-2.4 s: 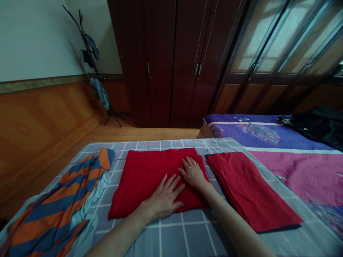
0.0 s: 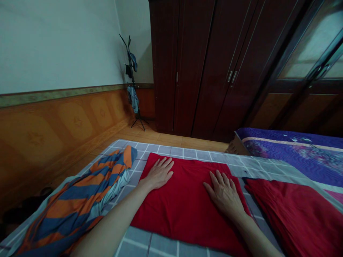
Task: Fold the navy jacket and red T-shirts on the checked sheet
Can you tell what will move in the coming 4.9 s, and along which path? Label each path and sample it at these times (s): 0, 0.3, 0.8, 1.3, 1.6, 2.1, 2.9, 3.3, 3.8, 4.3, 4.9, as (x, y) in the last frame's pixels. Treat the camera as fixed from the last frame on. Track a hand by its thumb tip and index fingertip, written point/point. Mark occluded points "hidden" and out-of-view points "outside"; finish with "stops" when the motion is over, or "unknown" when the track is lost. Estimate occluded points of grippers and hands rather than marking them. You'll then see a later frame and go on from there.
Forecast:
red T-shirt: (186, 198) (186, 198) (186, 198) (186, 198) (186, 198) (186, 198) (192, 204) (188, 199) (186, 198) stops
left hand: (173, 173)/(174, 162) (168, 169)/(165, 158) (158, 165)/(157, 156) (156, 170)/(153, 156) (163, 176)/(162, 162) (170, 223)/(173, 194) (143, 211)/(146, 215) (139, 222)/(147, 222) (154, 243)/(165, 247) (184, 194)/(183, 179) (177, 191)/(179, 182)
right hand: (205, 185)/(211, 173) (206, 185)/(211, 173) (206, 185)/(211, 173) (206, 185)/(211, 173) (206, 184)/(211, 173) (205, 184)/(211, 173) (186, 241)/(174, 217) (263, 253)/(240, 228) (236, 215)/(228, 213) (207, 182)/(212, 173) (208, 179)/(215, 169)

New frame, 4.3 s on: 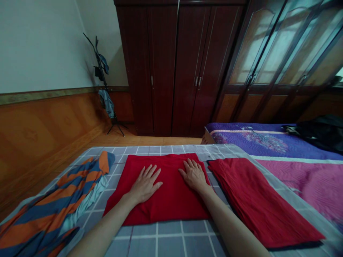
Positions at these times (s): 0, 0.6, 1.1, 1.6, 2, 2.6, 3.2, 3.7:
left hand: (162, 183)/(161, 171) (155, 181)/(157, 174) (147, 218)/(147, 215) (139, 218)/(137, 218) (151, 216)/(150, 212) (130, 204)/(140, 201) (131, 224)/(130, 226) (134, 204)/(130, 208)
right hand: (180, 169)/(185, 161) (181, 166)/(187, 158) (178, 171)/(181, 164) (161, 214)/(161, 212) (161, 213)/(163, 213) (162, 213)/(164, 213) (161, 218)/(161, 218) (168, 185)/(171, 188)

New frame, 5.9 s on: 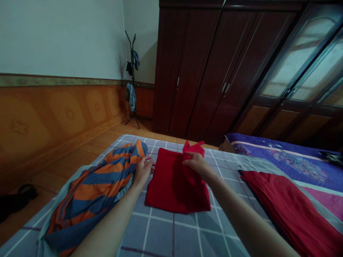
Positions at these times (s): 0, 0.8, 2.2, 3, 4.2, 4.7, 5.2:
red T-shirt: hidden (173, 176) (177, 180) (185, 201) (186, 204) (182, 200) (181, 196)
left hand: (153, 160)/(152, 158) (158, 171)/(157, 159) (161, 182)/(162, 165) (167, 166)/(164, 166) (164, 163)/(162, 167) stops

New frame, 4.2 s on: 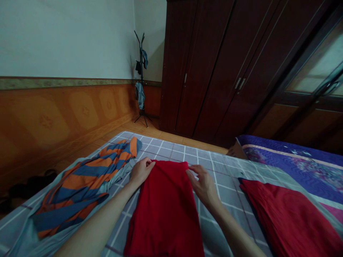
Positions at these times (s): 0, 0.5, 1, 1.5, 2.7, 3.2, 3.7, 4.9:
red T-shirt: (167, 207) (167, 203) (166, 198) (167, 200) (169, 201) (169, 200) (168, 202) (168, 203)
left hand: (153, 162)/(152, 166) (152, 163)/(151, 166) (151, 162)/(149, 167) (153, 163)/(151, 166) (186, 250)/(184, 207) (187, 256)/(192, 217) (193, 247)/(196, 248) outside/(206, 249)
right hand: (186, 174)/(185, 171) (189, 166)/(187, 168) (189, 162)/(186, 162) (187, 163)/(189, 170) (190, 180)/(192, 182) (186, 166)/(188, 172) (191, 184)/(195, 185) (173, 172)/(173, 163)

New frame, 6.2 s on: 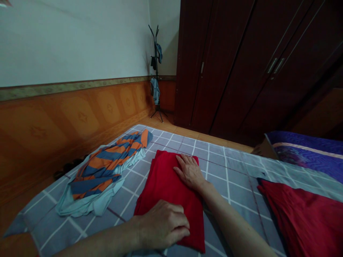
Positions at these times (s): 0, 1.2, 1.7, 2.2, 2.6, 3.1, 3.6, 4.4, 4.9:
left hand: (186, 233)/(186, 232) (162, 187)/(161, 169) (162, 237)/(165, 213) (152, 224)/(159, 221) (148, 226)/(145, 225) (170, 231)/(175, 195) (180, 197)/(180, 175) (170, 158)/(168, 149) (169, 159)/(166, 150)
right hand: (175, 167)/(177, 156) (177, 219)/(177, 191) (173, 243)/(178, 194) (198, 243)/(186, 236) (201, 248)/(192, 248) (181, 222)/(180, 196) (175, 226)/(181, 195) (171, 231)/(180, 196) (172, 231)/(180, 196)

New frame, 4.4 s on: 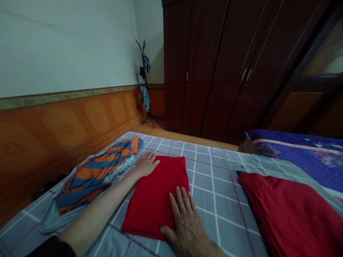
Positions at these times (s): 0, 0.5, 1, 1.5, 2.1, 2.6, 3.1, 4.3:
red T-shirt: (160, 194) (160, 194) (160, 194) (160, 194) (160, 194) (161, 193) (145, 172) (181, 211)
left hand: (160, 161)/(158, 153) (159, 162)/(156, 154) (163, 175)/(166, 163) (190, 168)/(190, 159) (149, 166)/(145, 159) (149, 187)/(148, 186) (146, 151)/(148, 145) outside
right hand: (161, 229)/(170, 195) (163, 229)/(170, 195) (161, 228)/(169, 196) (164, 228)/(169, 196) (163, 228)/(169, 197) (168, 216)/(172, 193) (197, 183)/(192, 178) (207, 182)/(215, 168)

